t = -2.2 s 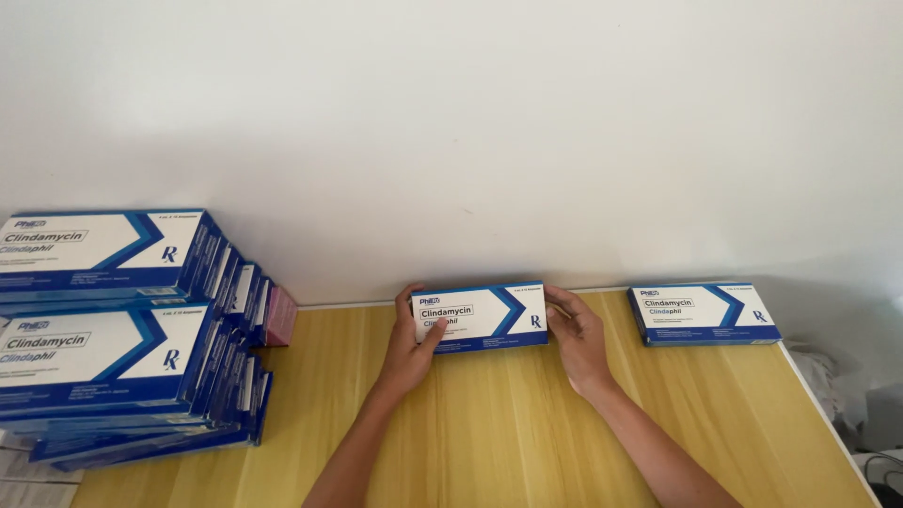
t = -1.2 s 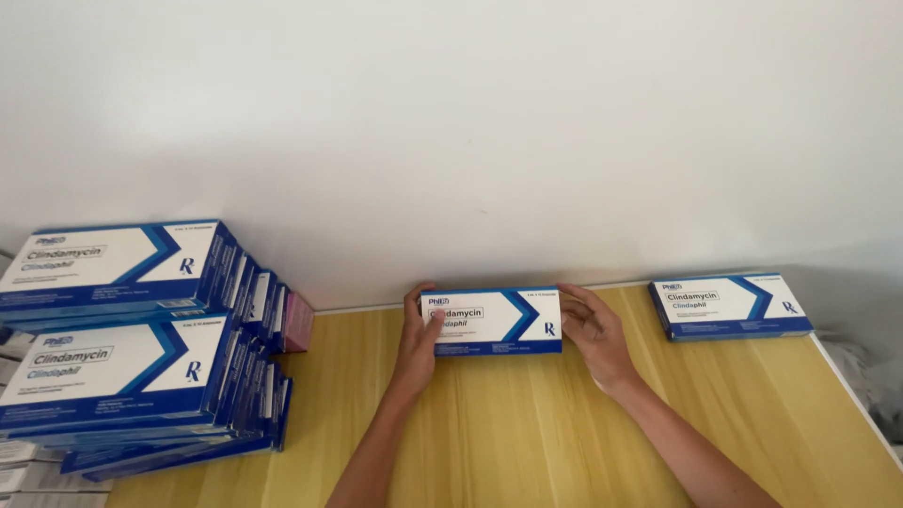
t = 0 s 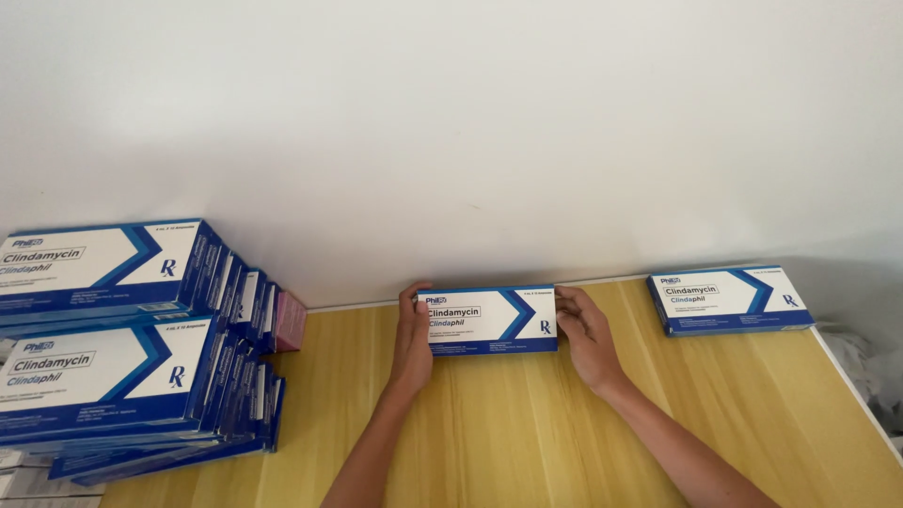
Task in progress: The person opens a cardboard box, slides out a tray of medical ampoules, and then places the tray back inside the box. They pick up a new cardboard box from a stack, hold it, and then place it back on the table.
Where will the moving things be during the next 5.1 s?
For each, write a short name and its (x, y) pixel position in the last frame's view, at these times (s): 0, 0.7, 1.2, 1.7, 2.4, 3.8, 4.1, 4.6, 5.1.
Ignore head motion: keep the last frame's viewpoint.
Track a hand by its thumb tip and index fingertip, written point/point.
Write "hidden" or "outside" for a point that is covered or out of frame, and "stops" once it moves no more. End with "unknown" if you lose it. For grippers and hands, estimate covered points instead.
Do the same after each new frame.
left hand: (418, 298)/(430, 284) (473, 327)/(446, 290) (426, 304)/(438, 293) (445, 310)/(449, 291) (474, 330)/(454, 310) (465, 330)/(461, 315) stops
right hand: (562, 312)/(549, 291) (552, 311)/(550, 280) (550, 311)/(544, 299) (566, 305)/(555, 287) (537, 328)/(550, 298) (581, 307)/(545, 318) stops

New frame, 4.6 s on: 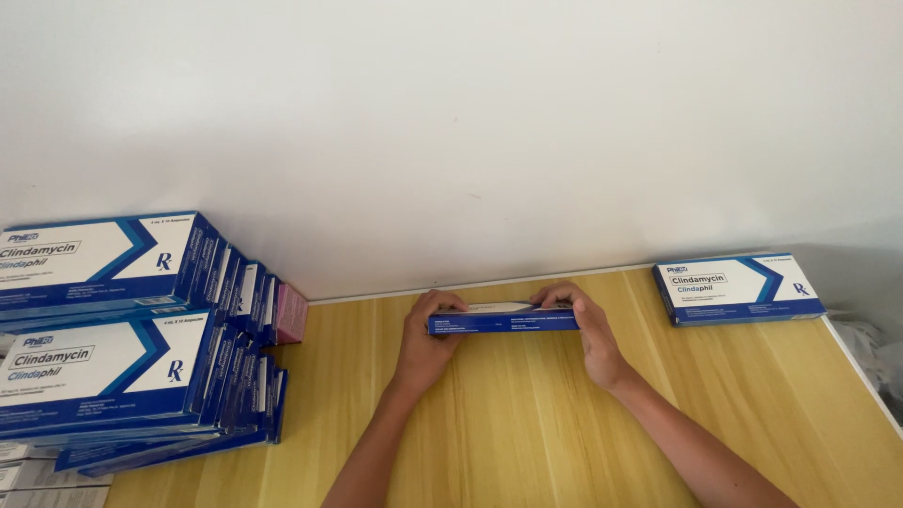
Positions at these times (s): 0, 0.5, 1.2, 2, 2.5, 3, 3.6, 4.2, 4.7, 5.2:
left hand: (466, 324)/(462, 309) (468, 325)/(463, 310) (465, 324)/(461, 309) (468, 323)/(463, 310) (468, 325)/(463, 310) (469, 326)/(461, 311) (451, 300)/(447, 288) (428, 293)/(451, 280) (429, 293)/(449, 292) (421, 292)/(455, 294)
right hand: (580, 299)/(546, 310) (581, 298)/(547, 311) (582, 298)/(547, 310) (590, 298)/(547, 312) (595, 300)/(546, 310) (595, 302)/(544, 310) (566, 295)/(554, 283) stops

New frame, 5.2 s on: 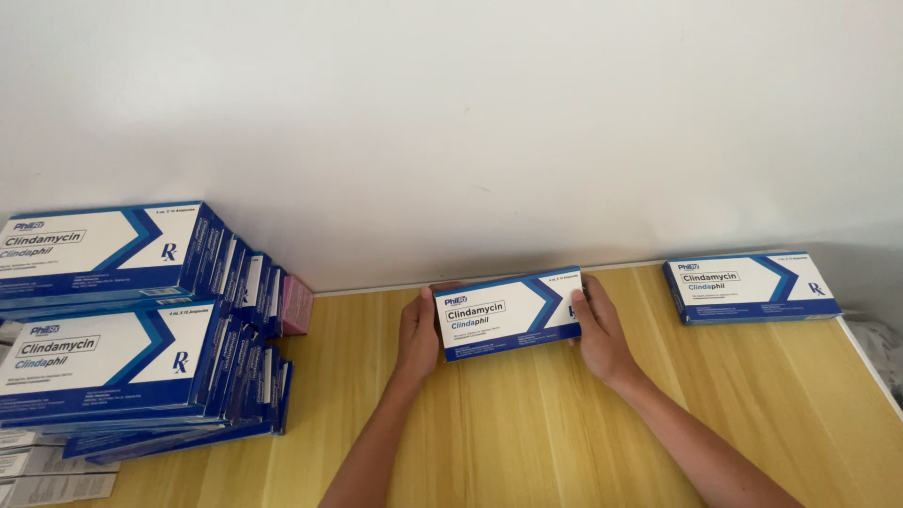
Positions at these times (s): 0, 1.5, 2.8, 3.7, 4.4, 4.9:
blue and white Clindamycin box: (508, 313) (510, 315) (517, 304) (515, 304) (521, 301) (526, 297)
left hand: (426, 288)/(461, 290) (428, 287)/(458, 298) (435, 280)/(449, 283) (429, 279)/(451, 280) (436, 287)/(455, 271) (444, 290)/(459, 270)
right hand: (577, 288)/(560, 282) (576, 288)/(562, 278) (605, 283)/(574, 261) (590, 292)/(574, 266) (585, 297)/(579, 274) (590, 289)/(585, 273)

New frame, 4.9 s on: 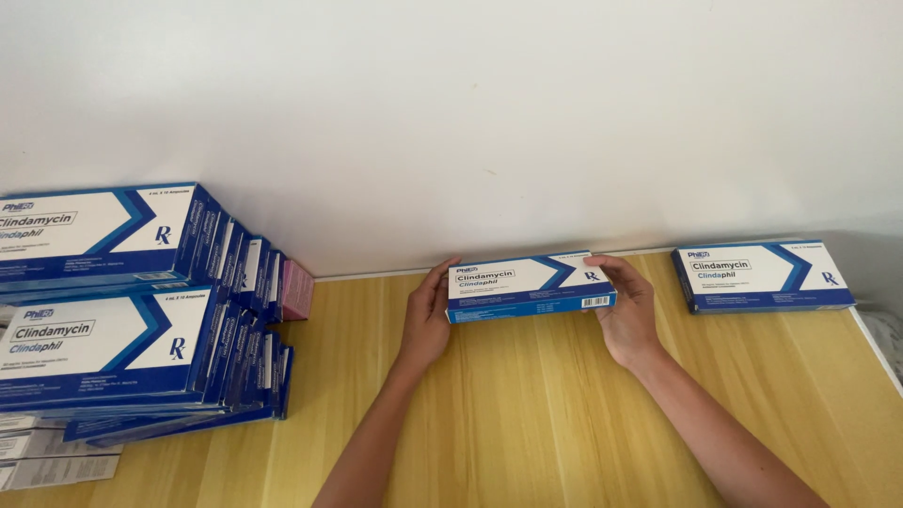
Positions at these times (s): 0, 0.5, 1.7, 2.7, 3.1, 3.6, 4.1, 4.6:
blue and white Clindamycin box: (529, 286) (531, 287) (532, 288) (535, 287) (539, 300) (523, 320) (512, 358) (546, 301)
left hand: (445, 279)/(461, 259) (445, 281)/(461, 260) (448, 283)/(463, 260) (442, 272)/(463, 255) (444, 284)/(465, 267) (463, 291)/(472, 276) (472, 298)/(483, 288) (499, 337)/(510, 290)
right hand: (595, 278)/(590, 262) (591, 278)/(590, 265) (589, 278)/(589, 265) (610, 281)/(610, 271) (592, 325)/(605, 293) (547, 349)/(567, 329) (517, 446)/(527, 297) (515, 347)/(593, 263)

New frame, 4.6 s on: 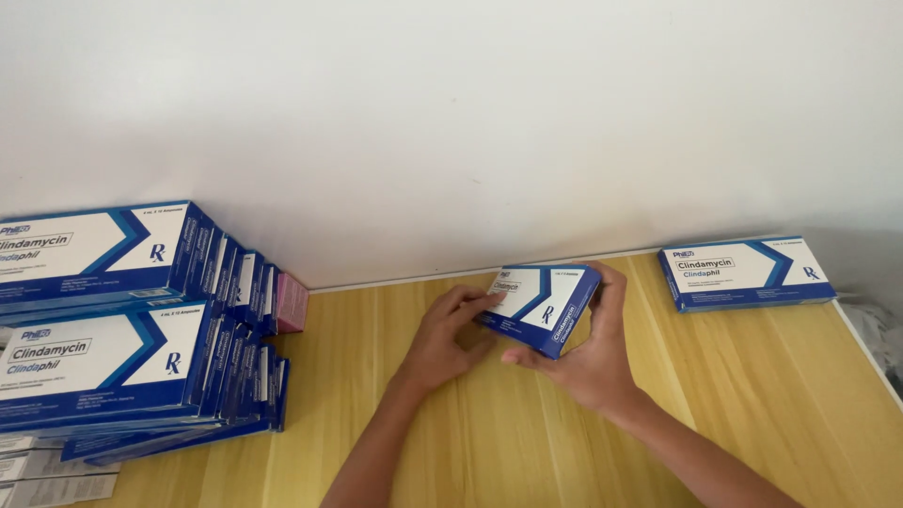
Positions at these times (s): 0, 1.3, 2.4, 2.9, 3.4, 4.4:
blue and white Clindamycin box: (536, 306) (521, 326) (528, 306) (532, 282) (511, 281) (517, 262)
left hand: (492, 344)/(500, 296) (470, 330)/(491, 302) (479, 320)/(470, 288) (463, 301)/(457, 276) (442, 289)/(445, 275) (455, 274)/(437, 253)
right hand: (506, 353)/(579, 267) (523, 344)/(539, 309) (536, 315)/(544, 290) (559, 295)/(562, 279) (555, 292)/(559, 269) (581, 251)/(569, 236)

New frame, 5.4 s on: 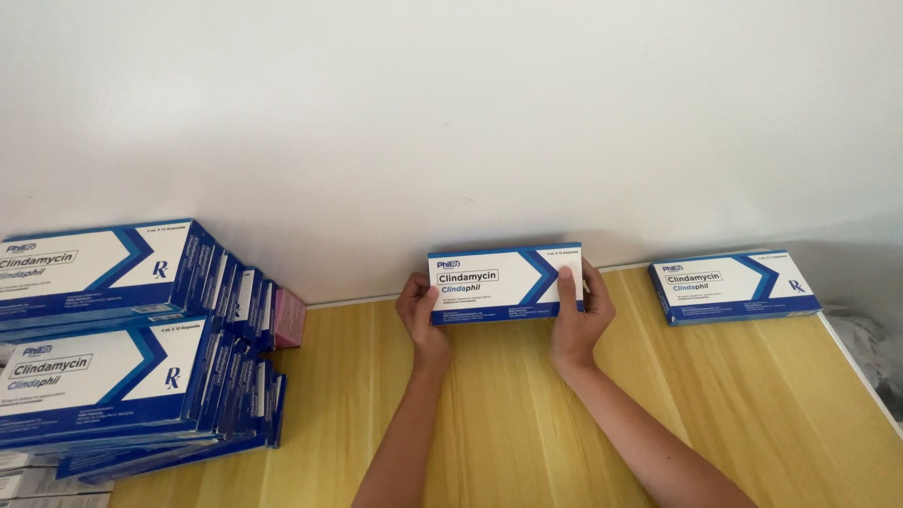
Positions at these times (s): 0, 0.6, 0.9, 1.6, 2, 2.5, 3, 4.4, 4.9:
blue and white Clindamycin box: (505, 284) (507, 279) (486, 277) (487, 304) (504, 314) (502, 315) (506, 314) (537, 317) (547, 352)
left hand: (432, 288)/(437, 294) (431, 283)/(444, 277) (406, 273)/(420, 263) (462, 279)/(461, 274) (511, 305)/(499, 285) (508, 311)/(503, 290) (499, 320)/(505, 304) (533, 353)/(523, 309) (525, 368)/(538, 355)
right hand: (565, 267)/(569, 255) (569, 271)/(571, 258) (578, 278)/(557, 288) (559, 263)/(552, 259) (538, 287)/(526, 274) (534, 299)/(532, 289) (529, 332)/(519, 301) (555, 313)/(541, 285) (572, 334)/(554, 304)

